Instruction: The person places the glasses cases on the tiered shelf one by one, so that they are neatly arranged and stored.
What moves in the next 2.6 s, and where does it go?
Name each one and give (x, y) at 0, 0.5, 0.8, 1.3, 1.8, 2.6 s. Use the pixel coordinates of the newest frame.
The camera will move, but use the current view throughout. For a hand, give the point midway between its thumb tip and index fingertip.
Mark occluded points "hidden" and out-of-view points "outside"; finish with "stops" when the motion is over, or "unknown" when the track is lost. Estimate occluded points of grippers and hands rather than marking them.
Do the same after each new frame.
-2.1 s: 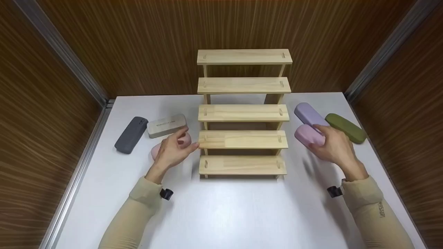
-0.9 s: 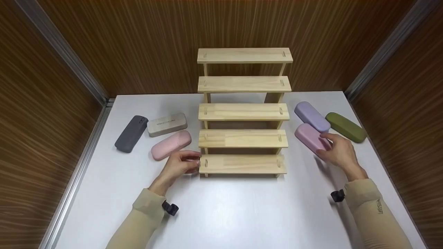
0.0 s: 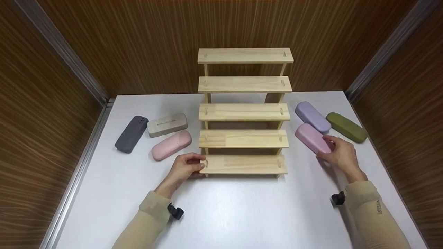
lilac-pink glasses case: (314, 139) (314, 140) (315, 137) (320, 124) (328, 103) (301, 78)
right hand: (324, 144) (325, 143) (326, 140) (330, 128) (339, 109) (312, 83)

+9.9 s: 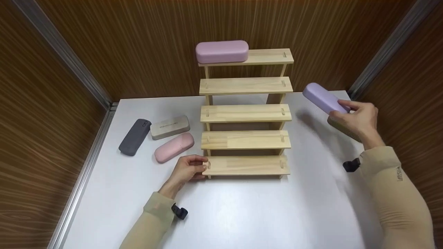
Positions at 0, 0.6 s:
lavender glasses case: (326, 101) (328, 67)
right hand: (337, 105) (344, 72)

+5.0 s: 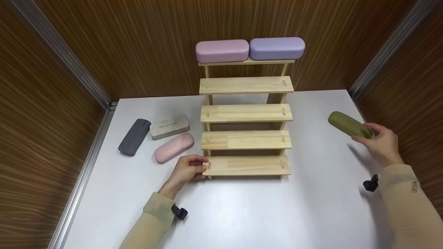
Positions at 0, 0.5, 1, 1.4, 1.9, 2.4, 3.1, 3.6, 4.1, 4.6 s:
olive green glasses case: (350, 126) (350, 126) (349, 125) (348, 125) (346, 125) (349, 120) (344, 109) (329, 95) (302, 82) (280, 79)
right hand: (361, 129) (359, 129) (361, 130) (360, 130) (358, 129) (360, 122) (357, 115) (345, 101) (318, 87) (296, 80)

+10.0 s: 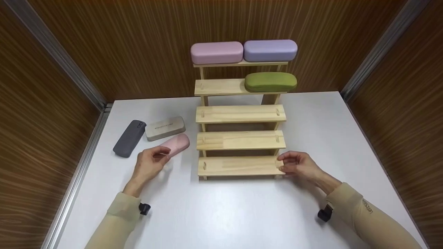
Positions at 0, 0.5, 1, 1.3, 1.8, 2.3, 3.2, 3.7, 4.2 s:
pale pink glasses case: (170, 147) (170, 148) (170, 148) (171, 148) (170, 148) (167, 147) (162, 131) (172, 116) (186, 101)
left hand: (173, 153) (168, 152) (167, 152) (167, 151) (167, 150) (163, 148) (158, 132) (167, 118) (181, 101)

